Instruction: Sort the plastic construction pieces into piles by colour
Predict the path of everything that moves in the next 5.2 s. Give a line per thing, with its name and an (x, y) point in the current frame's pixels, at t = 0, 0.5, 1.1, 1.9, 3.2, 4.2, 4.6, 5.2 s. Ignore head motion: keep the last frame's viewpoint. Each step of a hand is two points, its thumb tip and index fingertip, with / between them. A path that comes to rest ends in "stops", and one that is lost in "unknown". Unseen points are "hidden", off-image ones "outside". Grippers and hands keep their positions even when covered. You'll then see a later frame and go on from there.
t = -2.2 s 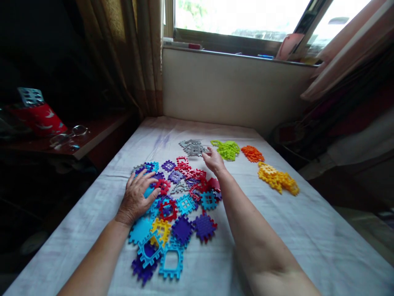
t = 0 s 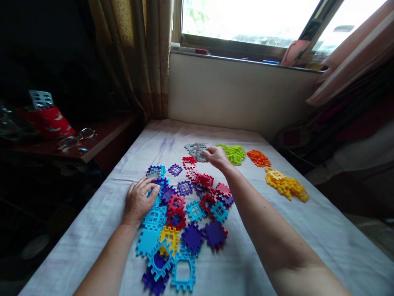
purple solid square piece: hidden hidden hidden hidden hidden (223, 179) (228, 186) (237, 193)
yellow window piece: (169, 239) (169, 239) (169, 239) (169, 239) (159, 213) stops
left hand: (157, 187)/(158, 189) (152, 184)/(154, 194) (146, 180)/(149, 193) (145, 179)/(147, 177) (192, 252)/(185, 210) (155, 191)/(154, 185) stops
right hand: (203, 152)/(202, 156) (182, 170)/(184, 169) (157, 175)/(160, 175) (155, 175)/(151, 172) (213, 251)/(211, 227) (223, 179)/(222, 175) (230, 189)/(230, 184) (242, 201)/(240, 194)

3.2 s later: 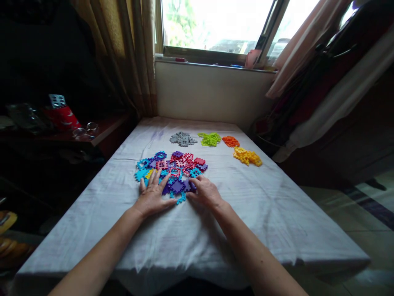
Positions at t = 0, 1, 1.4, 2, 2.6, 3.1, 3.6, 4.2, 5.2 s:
purple solid square piece: hidden (199, 154) (202, 158) (210, 165) stops
purple solid square piece: hidden hidden (188, 167) (188, 167) (188, 167) (197, 160) (217, 162) (215, 161) hidden
purple solid square piece: (175, 184) (175, 184) (175, 184) (175, 184) (175, 184) (175, 184) (175, 184) (174, 185) (202, 171)
left hand: (174, 200)/(170, 175) (148, 163)/(147, 162) stops
right hand: (188, 196)/(188, 183) (197, 154)/(199, 153) (202, 159)/(204, 157) (213, 169)/(212, 165) (191, 171)/(187, 165) (200, 166)/(198, 160) (217, 165)/(218, 161) (173, 192)/(172, 186) (201, 165)/(200, 166)

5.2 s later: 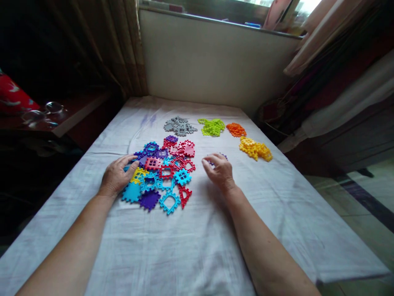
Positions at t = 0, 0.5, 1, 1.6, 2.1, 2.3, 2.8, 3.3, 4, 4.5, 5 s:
purple solid square piece: (204, 172) (221, 164) hidden hidden hidden hidden hidden hidden hidden hidden hidden
purple solid square piece: (150, 199) (149, 199) (213, 158) (221, 158) (221, 158) (221, 158) hidden hidden hidden hidden hidden
purple flat piece: hidden hidden hidden hidden (183, 180) (182, 179) (207, 155) (222, 158) hidden hidden hidden
purple open frame piece: hidden hidden hidden hidden hidden hidden hidden hidden (196, 162) (214, 161) hidden
light blue open frame piece: (150, 181) (150, 181) (151, 188) (152, 197) (153, 203) stops
light blue window piece: (182, 177) (182, 177) (182, 177) (186, 179) (189, 181) (191, 182) (196, 184) stops
left hand: (137, 162)/(137, 159) (137, 162)/(138, 158) (149, 173)/(151, 171) (157, 182)/(154, 185) (156, 184)/(154, 181) (155, 187)/(155, 178) (155, 185)/(154, 182) (154, 182)/(154, 180) (151, 173)/(152, 167) (140, 175)/(139, 162) (141, 166)/(141, 157)
right hand: (202, 162)/(201, 163) (148, 213)/(157, 200) (221, 153)/(217, 161) (179, 177)/(179, 175) (182, 182)/(181, 178) (181, 182)/(180, 180) (206, 158)/(206, 160) (227, 155)/(226, 159) (201, 162)/(197, 159) (220, 158)/(218, 157) (205, 161)/(201, 162)

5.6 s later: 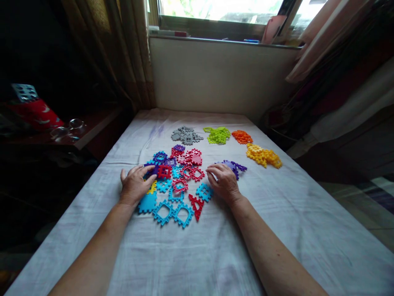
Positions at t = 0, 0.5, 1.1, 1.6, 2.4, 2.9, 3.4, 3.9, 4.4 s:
purple square piece: (153, 169) (168, 167) (216, 157) (232, 164) hidden hidden hidden hidden hidden
purple window piece: hidden hidden hidden hidden (149, 167) (159, 157) (220, 160) (222, 164) hidden
red window piece: (164, 172) (167, 182) (174, 196) stops
left hand: (153, 175)/(154, 168) (159, 175)/(161, 166) (160, 177)/(162, 166) (145, 174)/(143, 167) (148, 171)/(145, 163) (157, 157)/(151, 156) (214, 157)/(212, 158) (196, 163)/(196, 162) (183, 174)/(181, 174)
right hand: (208, 172)/(204, 173) (198, 176)/(195, 166) (222, 162)/(219, 162) (238, 163)/(237, 162) (253, 161)/(248, 163) (251, 157)/(246, 160) (251, 158)/(246, 160) (250, 158)/(245, 160) (247, 159)/(243, 162)

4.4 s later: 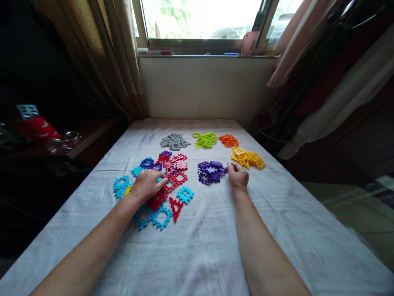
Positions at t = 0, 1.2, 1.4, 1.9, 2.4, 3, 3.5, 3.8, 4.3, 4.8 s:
small purple piece: hidden (171, 175) (172, 175) (195, 161) (209, 166) hidden hidden hidden hidden hidden
purple toothed piece: (166, 154) (166, 154) (166, 154) (166, 154) (166, 154) (168, 155) (195, 155) (205, 162) hidden hidden
left hand: (166, 178)/(166, 178) (169, 177)/(171, 173) (168, 177)/(170, 175) (194, 163)/(194, 162) (203, 162)/(204, 161) (166, 158)/(167, 157) (193, 158)/(193, 157) (201, 161)/(201, 159) (151, 163)/(145, 160) (150, 156)/(149, 156)

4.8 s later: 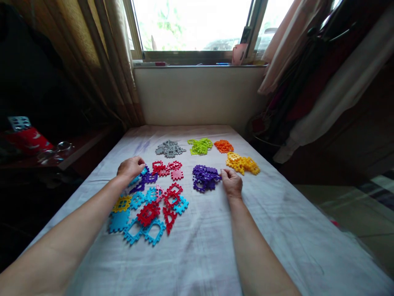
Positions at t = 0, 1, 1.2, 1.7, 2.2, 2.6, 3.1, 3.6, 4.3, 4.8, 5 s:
purple lattice piece: (145, 169) (207, 172) (201, 170) hidden hidden hidden hidden hidden hidden hidden hidden
purple window piece: (151, 178) (151, 178) (160, 173) (181, 164) (206, 173) (206, 173) (206, 173) (206, 173) (201, 161) (204, 159) (204, 161)
purple triangle piece: (138, 187) (138, 187) (138, 187) (138, 187) (138, 187) (140, 182) (164, 170) (200, 169) hidden hidden hidden
left hand: (144, 164)/(144, 165) (205, 169)/(203, 169) (174, 169)/(170, 161) (181, 170)/(179, 158) (194, 176)/(193, 164) (145, 184)/(139, 182) (166, 175)/(166, 173) (197, 169)/(196, 163) (176, 177)/(176, 171) (155, 179)/(157, 173) (130, 179)/(130, 174)
right hand: (222, 169)/(219, 172) (223, 168)/(220, 171) (222, 169)/(219, 171) (222, 169)/(219, 171) (222, 169)/(220, 171) (222, 170)/(219, 172) (221, 169)/(219, 172) (221, 169)/(219, 168) (194, 173)/(197, 163) (189, 171)/(192, 160) (170, 172)/(175, 162)

